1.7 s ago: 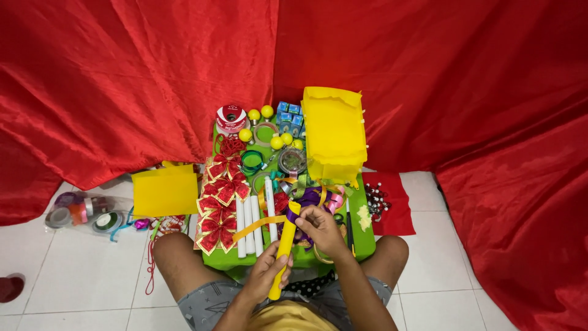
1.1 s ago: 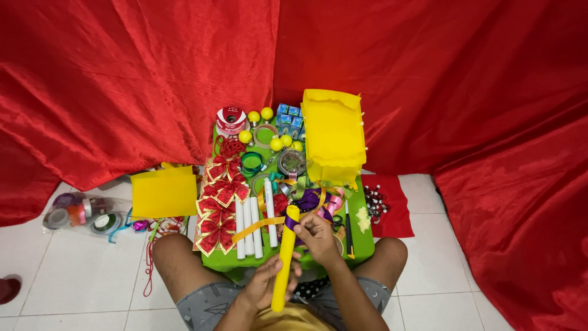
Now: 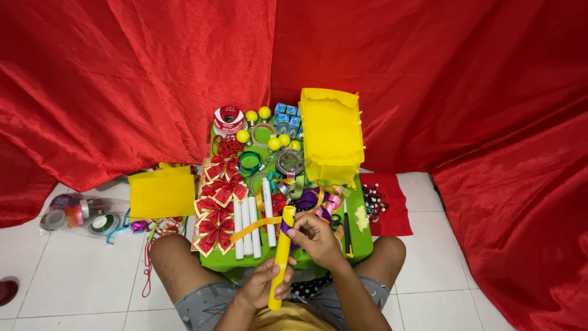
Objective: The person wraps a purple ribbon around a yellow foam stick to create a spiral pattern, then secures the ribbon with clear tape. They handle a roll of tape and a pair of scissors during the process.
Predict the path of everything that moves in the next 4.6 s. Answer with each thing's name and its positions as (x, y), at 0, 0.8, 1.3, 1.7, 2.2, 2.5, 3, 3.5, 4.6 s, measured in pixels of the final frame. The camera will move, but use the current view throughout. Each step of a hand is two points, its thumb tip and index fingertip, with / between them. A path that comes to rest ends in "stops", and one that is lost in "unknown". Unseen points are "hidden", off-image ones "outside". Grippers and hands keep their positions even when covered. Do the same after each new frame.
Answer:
yellow foam stick: (282, 257) (280, 264) (287, 243) (286, 239) (287, 234) (285, 235) (288, 241) (287, 244) (290, 258)
purple satin ribbon: (287, 228) (287, 238) (293, 221) (292, 214) (294, 213) (293, 213) (294, 215) (290, 218) (281, 245)
left hand: (280, 267)/(295, 263) (272, 271)/(292, 275) (288, 264)/(294, 249) (288, 258)/(293, 247) (290, 255)/(290, 243) (289, 256)/(290, 243) (287, 261)/(297, 252) (286, 264)/(303, 253) (271, 233)/(259, 213)
right hand: (291, 231)/(296, 236) (290, 239)/(296, 240) (295, 223)/(300, 226) (295, 216)/(301, 220) (297, 219)/(301, 225) (298, 218)/(302, 225) (298, 220)/(302, 226) (295, 226)/(299, 227) (289, 244)/(290, 244)

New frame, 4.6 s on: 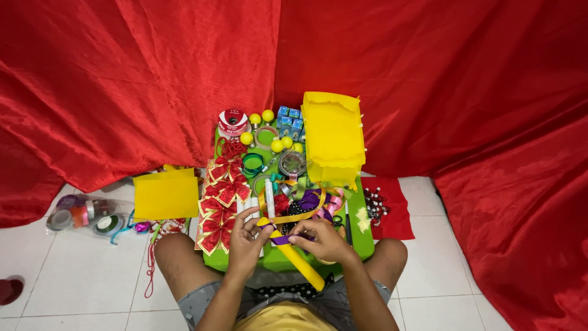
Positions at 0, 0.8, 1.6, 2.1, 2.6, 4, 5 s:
yellow foam stick: (290, 253) (292, 274) (296, 246) (289, 228) (282, 223) (289, 248) (278, 239)
purple satin ribbon: (281, 240) (284, 256) (275, 236) (279, 233) (278, 231) (292, 245) (274, 238)
left hand: (271, 228)/(260, 209) (262, 243)/(263, 217) (254, 230)/(247, 211) (249, 224)/(237, 209) (245, 222)/(232, 210) (247, 238)/(235, 214) (241, 227)/(229, 208)
right hand: (289, 238)/(290, 239) (300, 250)/(306, 252) (287, 249)/(286, 242) (285, 246)/(279, 246) (295, 247)/(288, 254) (342, 227)/(320, 213) (326, 223)/(309, 221)

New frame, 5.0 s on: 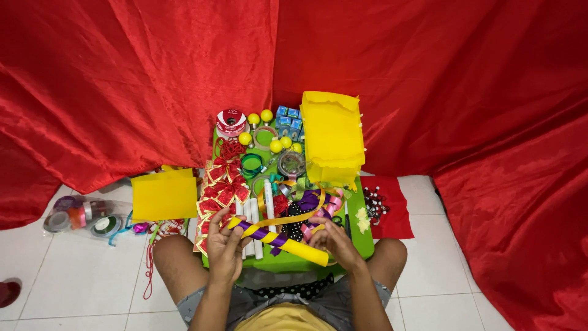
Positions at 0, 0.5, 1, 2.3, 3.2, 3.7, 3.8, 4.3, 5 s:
left hand: (240, 229)/(228, 210) (246, 225)/(234, 201) (275, 238)/(271, 226) (276, 247)/(270, 228) stops
right hand: (326, 224)/(308, 222) (307, 248)/(297, 256) (304, 252)/(290, 259) (293, 264)/(287, 253) (306, 256)/(293, 255) (304, 260)/(296, 249) (304, 261)/(298, 248) (304, 268)/(295, 252) (302, 264)/(296, 244)

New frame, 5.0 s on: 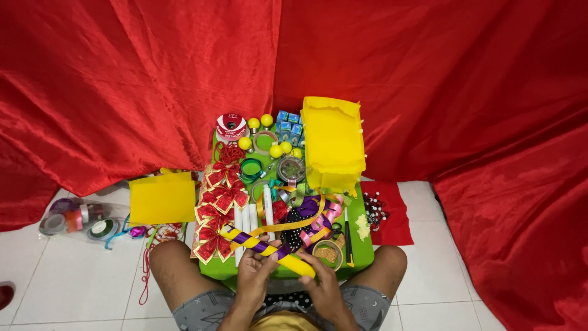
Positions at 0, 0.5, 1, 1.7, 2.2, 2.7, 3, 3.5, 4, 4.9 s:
purple satin ribbon: (264, 248) (265, 247) (269, 248) (268, 250) (277, 252) (272, 253) (269, 251) (272, 246) (274, 248) (277, 250)
left hand: (276, 256)/(268, 237) (279, 254)/(271, 237) (282, 255)/(277, 237) (280, 254)/(274, 241) (286, 256)/(280, 246) (277, 253)/(281, 245) (272, 252)/(276, 243) (266, 247)/(266, 236) (272, 250)/(270, 238) (280, 251)/(280, 241)
right hand: (302, 274)/(297, 254) (299, 269)/(296, 254) (301, 268)/(297, 257) (335, 254)/(311, 251) (302, 251)/(301, 244) (300, 251)/(298, 246) (295, 260)/(296, 249) (298, 264)/(295, 269) (316, 260)/(318, 271) (319, 252)/(314, 251)

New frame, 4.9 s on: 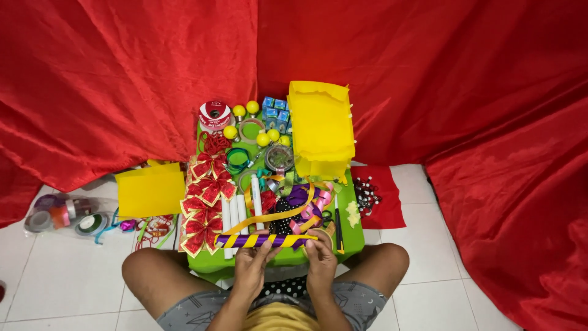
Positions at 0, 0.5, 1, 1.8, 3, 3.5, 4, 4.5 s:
yellow foam stick: (266, 241) (263, 233) (259, 231) (251, 230) (248, 236) (242, 235) (241, 230) (238, 237)
purple satin ribbon: (266, 241) (263, 233) (259, 231) (251, 230) (248, 236) (242, 235) (241, 230) (238, 237)
left hand: (269, 242)/(268, 232) (269, 234)/(268, 225) (262, 232)/(260, 221) (280, 247)/(273, 229) (275, 250)/(267, 232) (272, 249)/(265, 230) (272, 249)/(267, 232) (273, 251)/(268, 235)
right hand: (308, 241)/(303, 241) (302, 237)/(302, 227) (293, 247)/(295, 233) (284, 250)/(285, 240) (276, 260)/(286, 242) (287, 255)/(280, 250) (283, 259)/(282, 248) (279, 262)/(281, 251)

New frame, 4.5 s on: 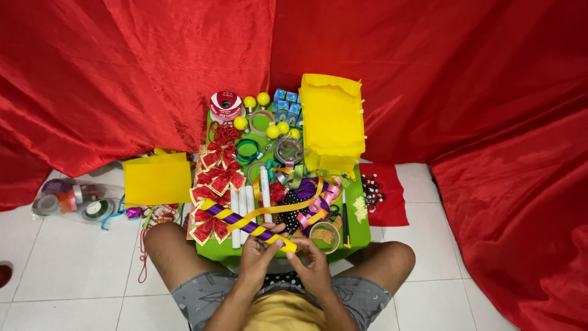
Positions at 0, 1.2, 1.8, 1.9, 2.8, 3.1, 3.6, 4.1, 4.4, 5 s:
yellow foam stick: (248, 226) (251, 239) (263, 240) (264, 239) (245, 219) (246, 199) (256, 200) stops
purple satin ribbon: (248, 226) (251, 239) (263, 240) (264, 239) (245, 219) (246, 199) (256, 200) stops
roll of yellowish clear tape: (323, 237) (323, 237) (323, 237) (323, 237) (323, 237) (323, 237) (323, 237) (323, 238) (319, 231) (284, 235)
left hand: (282, 242)/(276, 226) (285, 250)/(278, 240) (290, 258)/(288, 249) (290, 259)/(288, 251) (242, 241)/(245, 228) (215, 240)/(216, 237) (223, 238)/(224, 234) (247, 236)/(248, 232) (262, 242)/(263, 238) (286, 255)/(286, 243)
right hand: (288, 253)/(289, 242) (286, 250)/(289, 246) (289, 260)/(294, 258) (287, 262)/(292, 259) (256, 245)/(258, 237) (245, 224)/(251, 217) (269, 236)/(272, 228) (324, 258)/(321, 248) (314, 251)/(315, 244) (287, 259)/(284, 249)

